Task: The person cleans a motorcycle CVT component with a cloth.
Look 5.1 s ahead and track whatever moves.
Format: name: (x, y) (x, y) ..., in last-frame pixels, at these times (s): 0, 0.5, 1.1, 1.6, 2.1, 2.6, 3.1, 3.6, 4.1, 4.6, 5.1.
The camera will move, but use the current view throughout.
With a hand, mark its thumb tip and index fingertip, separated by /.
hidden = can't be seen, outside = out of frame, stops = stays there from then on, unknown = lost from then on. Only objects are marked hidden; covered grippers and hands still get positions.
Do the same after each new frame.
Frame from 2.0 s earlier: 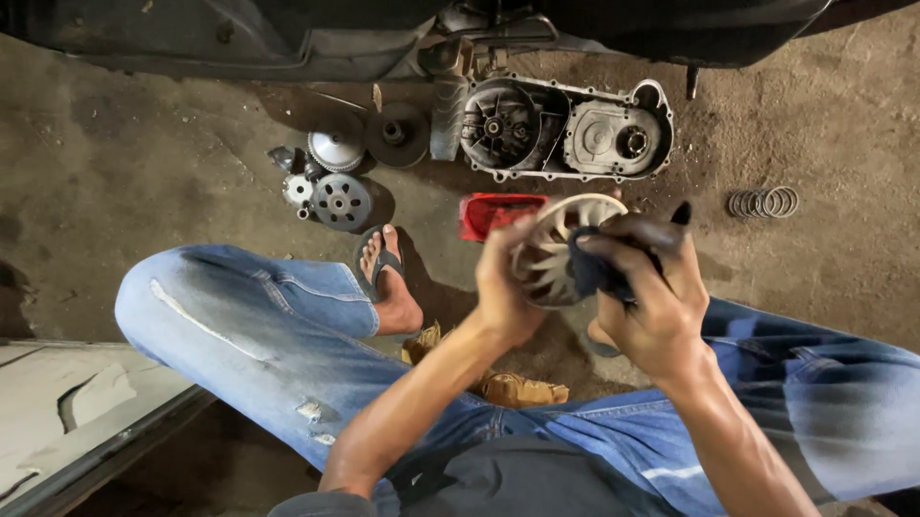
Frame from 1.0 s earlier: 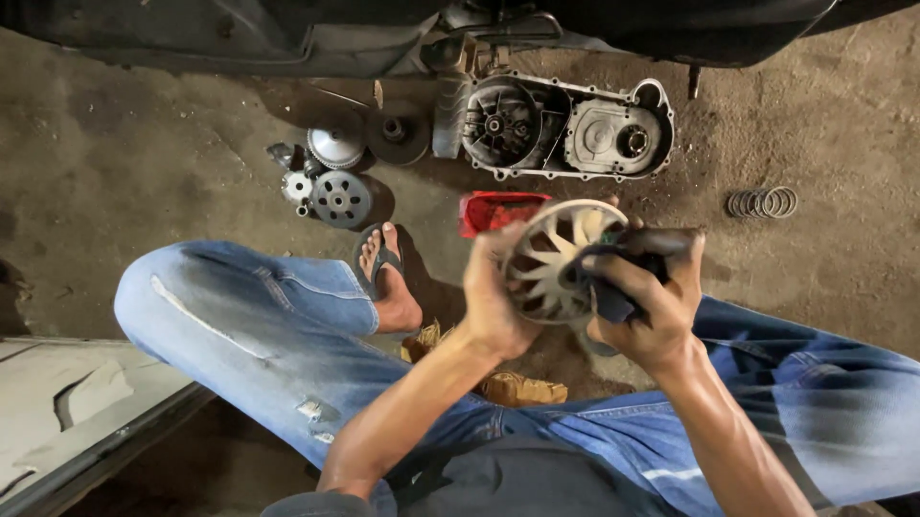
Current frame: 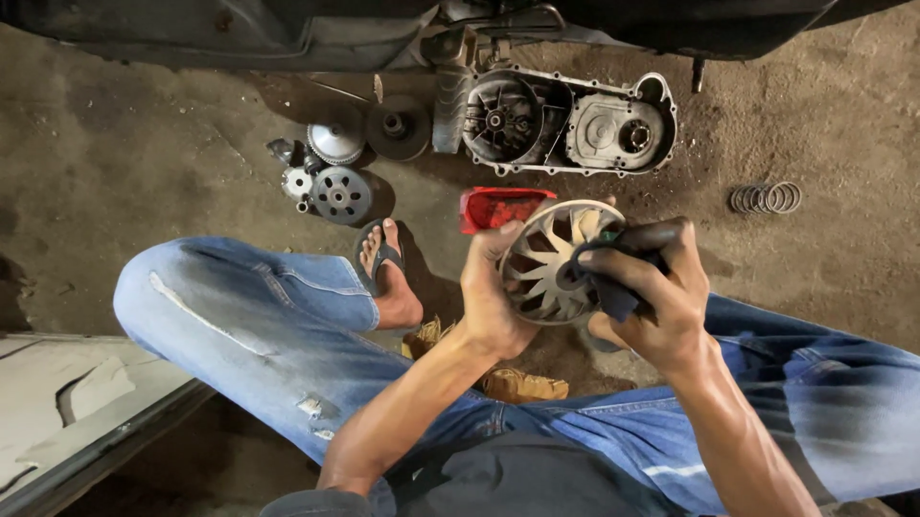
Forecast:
silver finned CVT pulley fan: (563, 263) (558, 258) (566, 251) (549, 242) (541, 233) (550, 236) (536, 226) (531, 228) (532, 231) (553, 243) (570, 254)
dark navy cloth: (618, 284) (618, 281) (610, 275) (656, 261) (585, 290) (668, 264) (568, 317) (566, 315) (575, 325) (588, 309) (592, 301)
left hand: (508, 226)/(571, 219) (495, 221)/(570, 202) (506, 215)/(565, 208) (490, 199)/(577, 178) (474, 198)/(574, 172) (477, 186)/(588, 162) (458, 188)/(565, 149) (454, 189)/(548, 142) (454, 190)/(546, 151) (474, 213)/(578, 165) (480, 210)/(608, 182)
right hand: (577, 319)/(594, 256) (577, 319)/(597, 258) (576, 315)/(592, 255) (639, 254)/(637, 230) (564, 299)/(558, 279) (669, 249)/(674, 230) (575, 334)/(554, 287) (576, 330)/(554, 287) (567, 335)/(565, 294) (588, 327)/(579, 281) (586, 303)/(583, 268)

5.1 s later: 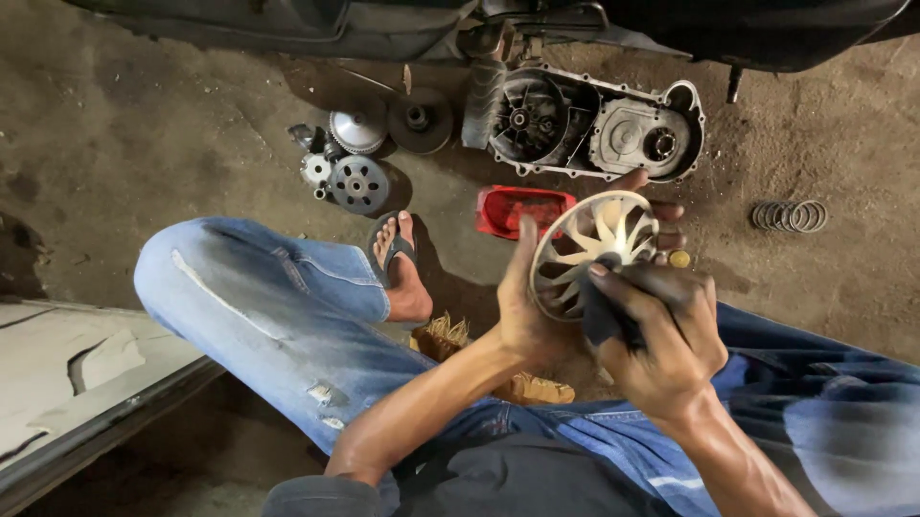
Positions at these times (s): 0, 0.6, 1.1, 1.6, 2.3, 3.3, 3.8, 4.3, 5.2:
silver finned CVT pulley fan: (594, 256) (601, 281) (599, 291) (604, 302) (609, 280) (604, 289) (599, 292) (606, 292) (594, 286)
dark navy cloth: (612, 304) (622, 283) (623, 302) (637, 305) (719, 281) (645, 298) (647, 292) (647, 290) (625, 287)
left hand: (505, 205)/(637, 185) (568, 232)/(617, 246) (573, 216)/(641, 243) (587, 225)/(652, 258) (566, 227)/(613, 249) (583, 221)/(629, 263) (579, 215)/(636, 252) (591, 222)/(629, 268) (577, 244)/(621, 258)
right hand: (605, 307)/(606, 271) (628, 293)/(609, 250) (624, 289)/(623, 251) (629, 285)/(631, 260) (751, 248)/(759, 212) (635, 251)/(650, 229) (630, 272)/(633, 236) (631, 262)/(641, 224) (615, 287)/(606, 259)

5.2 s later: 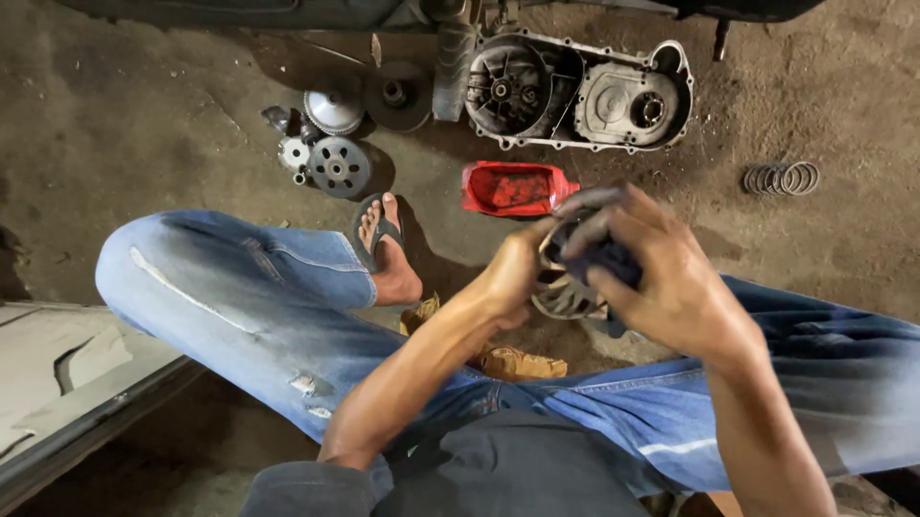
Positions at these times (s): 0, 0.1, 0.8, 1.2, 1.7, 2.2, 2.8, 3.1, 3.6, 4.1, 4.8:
silver finned CVT pulley fan: (578, 266) (578, 267) (586, 225) (546, 207) (553, 210) (547, 206) (554, 205) (558, 209) (543, 204) (542, 198) (559, 206)
dark navy cloth: (604, 264) (604, 259) (732, 219) (591, 255) (592, 255) (591, 266) (616, 249) (652, 212) (612, 210) (553, 251) (575, 248)
left hand: (559, 223)/(604, 235) (557, 226)/(599, 237) (516, 194)/(579, 184) (467, 192)/(575, 139) (483, 190)/(578, 143) (475, 194)/(564, 142) (482, 195)/(565, 130) (483, 199)/(556, 153) (474, 185)/(562, 130) (471, 185)/(561, 129) (494, 186)/(582, 135)
right hand: (594, 265)/(583, 236) (589, 272)/(577, 243) (715, 181)/(750, 157) (585, 255)/(575, 238) (585, 241)/(591, 227) (575, 235)/(594, 243) (581, 234)/(597, 245) (624, 192)/(644, 183) (599, 230)/(599, 194) (552, 266)/(538, 249) (567, 274)/(548, 255)

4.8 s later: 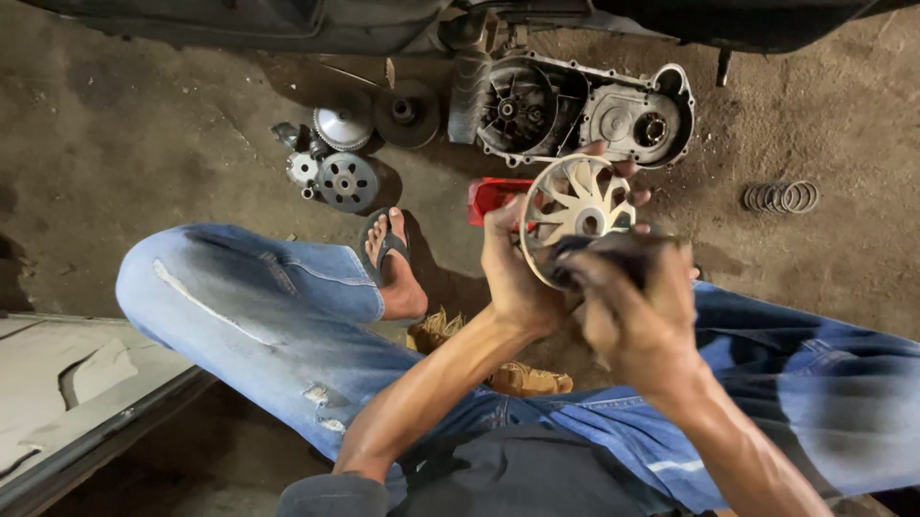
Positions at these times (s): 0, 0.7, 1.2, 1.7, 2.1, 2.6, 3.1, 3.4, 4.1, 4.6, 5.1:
silver finned CVT pulley fan: (578, 220) (564, 223) (570, 225) (572, 223) (572, 222) (543, 212) (541, 210) (545, 215) (526, 201) (536, 208) (533, 208)
dark navy cloth: (592, 261) (581, 289) (581, 286) (576, 282) (577, 281) (573, 279) (575, 287) (577, 285) (667, 239) (603, 256) (585, 275)
left hand: (514, 199)/(601, 152) (500, 200)/(587, 157) (509, 201)/(591, 157) (511, 204)/(588, 153) (515, 209)/(594, 166) (482, 199)/(555, 147) (472, 189)/(556, 135) (484, 193)/(564, 141) (442, 181)/(538, 115) (458, 184)/(548, 129) (458, 191)/(541, 136)
right hand: (583, 287)/(566, 267) (573, 306)/(547, 286) (568, 296)/(551, 281) (557, 294)/(541, 278) (553, 301)/(536, 281) (564, 303)/(547, 283) (558, 303)/(543, 288) (565, 295)/(555, 280) (682, 232)/(680, 220) (575, 271)/(567, 255) (575, 281)/(568, 263)

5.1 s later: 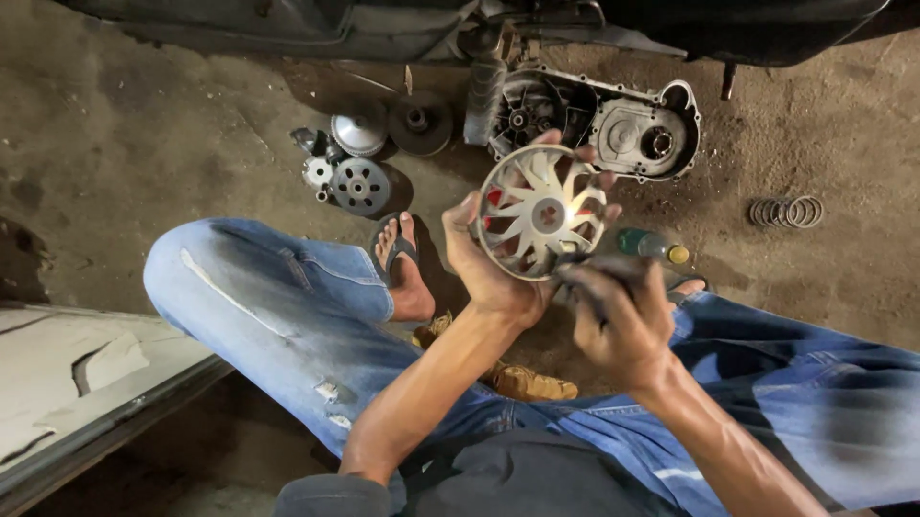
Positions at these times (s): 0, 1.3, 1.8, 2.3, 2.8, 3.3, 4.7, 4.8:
dark navy cloth: (592, 280) (591, 280) (608, 281) (587, 273) (592, 307) (582, 280) (582, 290) (584, 289)
left hand: (470, 195)/(553, 143) (479, 190)/(563, 151) (472, 188)/(557, 142) (461, 183)/(550, 133) (454, 189)/(544, 139) (459, 198)/(537, 143) (458, 219)/(538, 153) (460, 216)/(538, 154)
right hand: (583, 286)/(576, 268) (574, 289)/(564, 267) (600, 275)/(594, 254) (575, 290)/(573, 252) (577, 308)/(581, 276) (570, 292)/(571, 257) (576, 301)/(575, 260) (575, 301)/(572, 258)

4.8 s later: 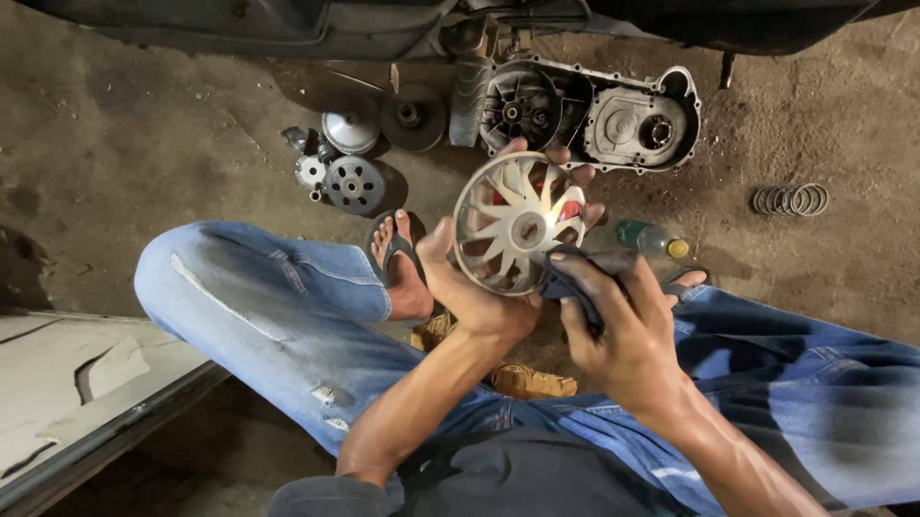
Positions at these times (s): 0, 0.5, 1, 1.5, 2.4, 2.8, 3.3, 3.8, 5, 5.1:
silver finned CVT pulley fan: (519, 224) (540, 228) (537, 228) (553, 242) (557, 231) (586, 242) (575, 238) (580, 257) (563, 243) (568, 240)
dark navy cloth: (575, 289) (597, 287) (617, 260) (651, 257) (612, 236) (620, 202) (578, 254) (595, 222) (699, 205) (636, 250)
left hand: (443, 220)/(522, 152) (458, 219)/(553, 148) (452, 213)/(552, 146) (475, 217)/(571, 174) (493, 216)/(553, 216) (530, 224)/(578, 212) (520, 194)/(590, 181) (509, 194)/(579, 197) (524, 183)/(596, 178) (523, 187)/(588, 193)
right hand: (567, 300)/(561, 258) (612, 289)/(596, 267) (621, 268)/(596, 251) (664, 255)/(659, 230) (547, 299)/(524, 272) (626, 230)/(633, 208) (563, 272)/(546, 220) (593, 232)/(576, 192) (674, 205)/(686, 179) (616, 245)/(624, 222)

